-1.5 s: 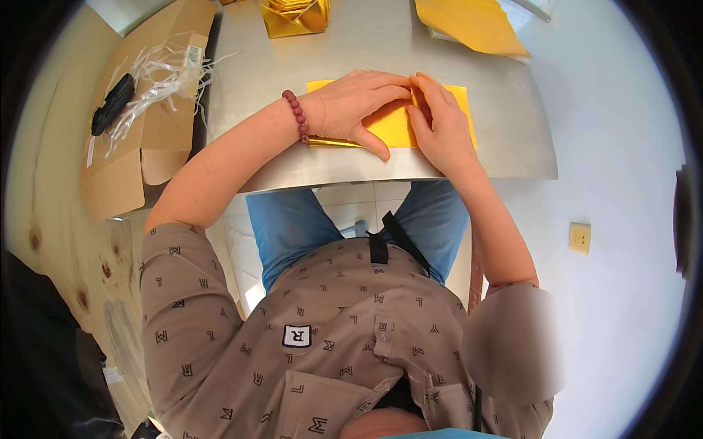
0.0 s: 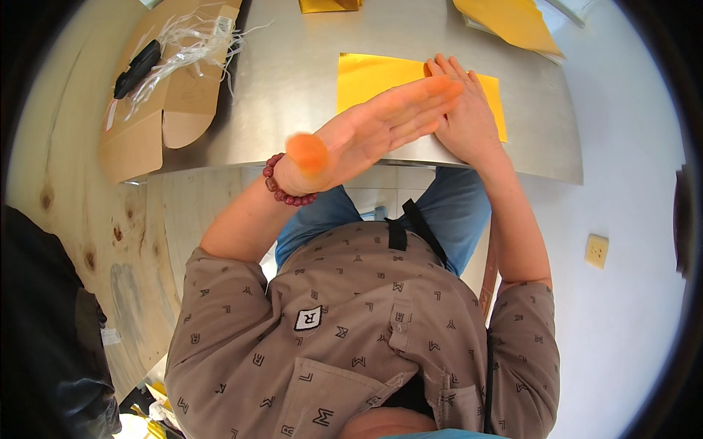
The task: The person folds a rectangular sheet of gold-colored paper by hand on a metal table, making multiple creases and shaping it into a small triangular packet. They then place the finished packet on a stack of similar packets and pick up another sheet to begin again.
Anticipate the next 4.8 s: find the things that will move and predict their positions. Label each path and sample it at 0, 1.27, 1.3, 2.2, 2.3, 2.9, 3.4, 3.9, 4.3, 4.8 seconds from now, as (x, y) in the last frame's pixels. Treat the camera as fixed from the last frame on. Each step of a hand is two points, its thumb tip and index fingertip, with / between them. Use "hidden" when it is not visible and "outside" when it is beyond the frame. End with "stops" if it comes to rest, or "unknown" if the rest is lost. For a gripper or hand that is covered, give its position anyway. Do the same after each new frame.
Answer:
gold foil paper sheet: (417, 92) (416, 99) (415, 99) (409, 101) (408, 101) (406, 99) (414, 96) (423, 101) (421, 109) (431, 123)
left hand: (280, 140)/(442, 83) (376, 111)/(385, 83) (372, 112)/(380, 83) (349, 128)/(353, 81) (349, 129)/(353, 82) (349, 130)/(352, 81) (344, 125)/(348, 77) (342, 125)/(344, 78) (344, 157)/(347, 84) (341, 116)/(342, 118)
right hand: (424, 98)/(432, 60) (425, 104)/(434, 67) (426, 105)/(434, 67) (435, 119)/(439, 73) (437, 121)/(439, 74) (436, 118)/(439, 74) (392, 151)/(392, 102) (467, 164)/(482, 129) (472, 173)/(480, 143) (531, 133)/(530, 120)

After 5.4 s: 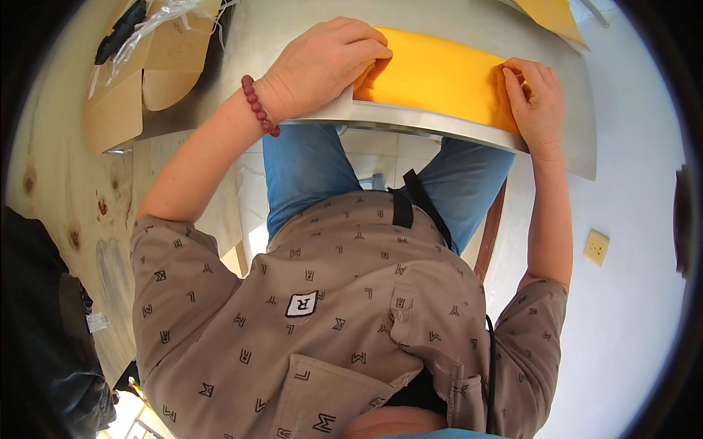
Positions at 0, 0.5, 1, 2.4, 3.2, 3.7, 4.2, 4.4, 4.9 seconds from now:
left hand: (365, 67)/(382, 51) (355, 87)/(386, 54) (353, 88)/(382, 52) (332, 97)/(357, 90) (406, 82)/(429, 45) (403, 81)/(420, 49) (364, 71)/(387, 33) (358, 70)/(378, 32) (340, 95)/(359, 52)
right hand: (509, 73)/(508, 63) (499, 101)/(507, 70) (491, 110)/(508, 72) (492, 109)/(509, 70) (493, 87)/(500, 65) (499, 83)/(502, 64) (513, 89)/(516, 71) (512, 89)/(519, 67) (402, 128)/(405, 107)

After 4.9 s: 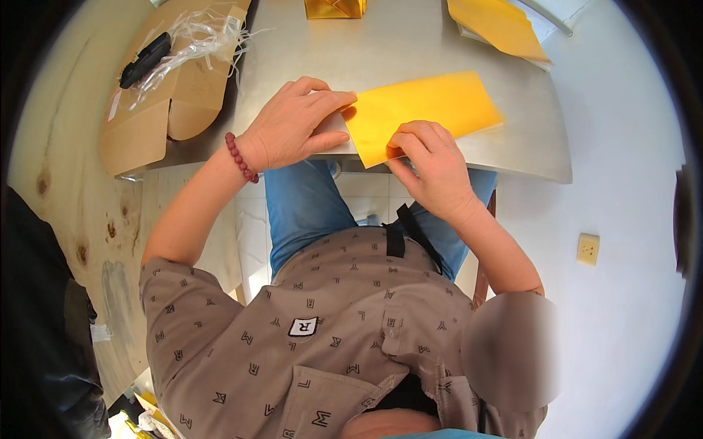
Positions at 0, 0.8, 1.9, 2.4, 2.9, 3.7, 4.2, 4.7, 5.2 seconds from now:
left hand: (337, 135)/(352, 97) (345, 121)/(353, 83) (365, 191)/(378, 131) (368, 191)/(382, 128) (364, 191)/(380, 128) (361, 188)/(372, 124) (362, 184)/(369, 122) stops
right hand: (392, 160)/(393, 142) (413, 114)/(422, 98) (423, 122)/(430, 99) (426, 121)/(433, 98) (424, 119)/(430, 98) (421, 120)/(423, 108) (418, 117)/(419, 109) stops

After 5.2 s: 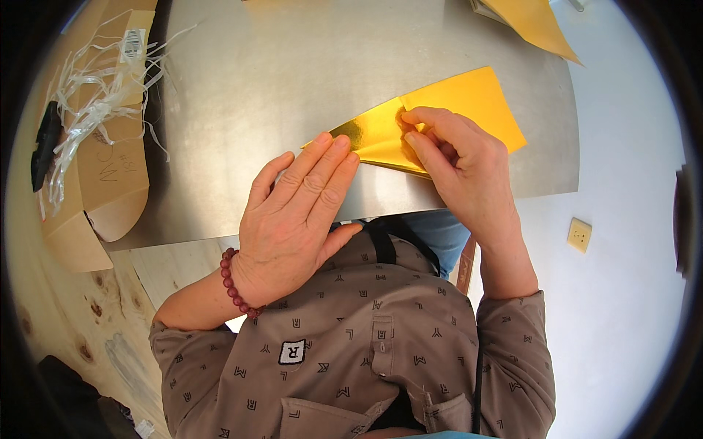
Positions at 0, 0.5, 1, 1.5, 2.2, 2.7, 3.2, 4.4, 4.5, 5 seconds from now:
gold foil paper sheet: (426, 128) (422, 128) (427, 133) (436, 127) (433, 131) (434, 130) (437, 122) (445, 110) (444, 113) (449, 119)
left hand: (344, 226)/(352, 155) (345, 221)/(349, 156) (354, 210)/(353, 150) (357, 203)/(349, 147) (330, 194)/(326, 137) (335, 192)/(325, 137) (327, 197)/(324, 143) (475, 255)/(492, 238) (438, 263)/(446, 248) (376, 136)/(386, 112)
right hand: (415, 136)/(416, 120) (413, 136)/(412, 118) (352, 185)/(355, 142) (429, 210)/(432, 173) (438, 202)/(434, 167) (418, 192)/(391, 163) (458, 194)/(444, 170) (465, 83)/(459, 62) (455, 90)/(458, 68) (425, 112)/(453, 73)

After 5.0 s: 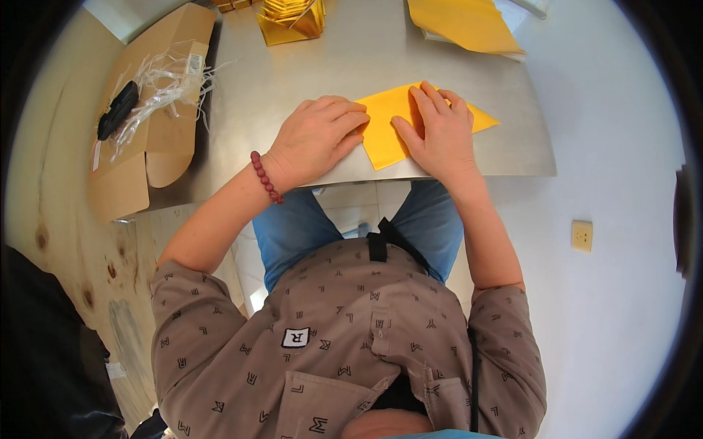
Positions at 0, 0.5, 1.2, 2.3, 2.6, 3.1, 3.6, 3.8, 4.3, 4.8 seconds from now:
left hand: (357, 135)/(363, 118) (349, 139)/(352, 116) (345, 167)/(347, 131) (341, 175)/(346, 138) (340, 161)/(348, 127) (338, 155)/(347, 122) (376, 205)/(387, 155) (367, 210)/(381, 154) (370, 220)/(383, 148) (369, 221)/(382, 148)
right hand: (396, 120)/(415, 88) (396, 156)/(406, 105) (396, 180)/(404, 120) (416, 163)/(418, 151) (422, 146)/(431, 146) (421, 145)/(434, 145) (424, 146)/(435, 146) stops

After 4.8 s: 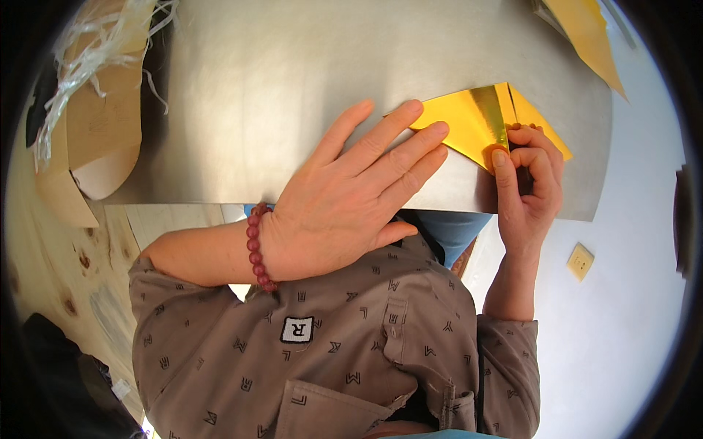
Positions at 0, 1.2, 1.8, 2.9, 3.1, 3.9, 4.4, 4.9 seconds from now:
right hand: (493, 154)/(506, 163) (487, 153)/(492, 121) (485, 149)/(488, 116) (482, 140)/(487, 109) (484, 140)/(488, 109) (488, 145)/(504, 108) (427, 160)/(441, 119) (473, 188)/(490, 160)

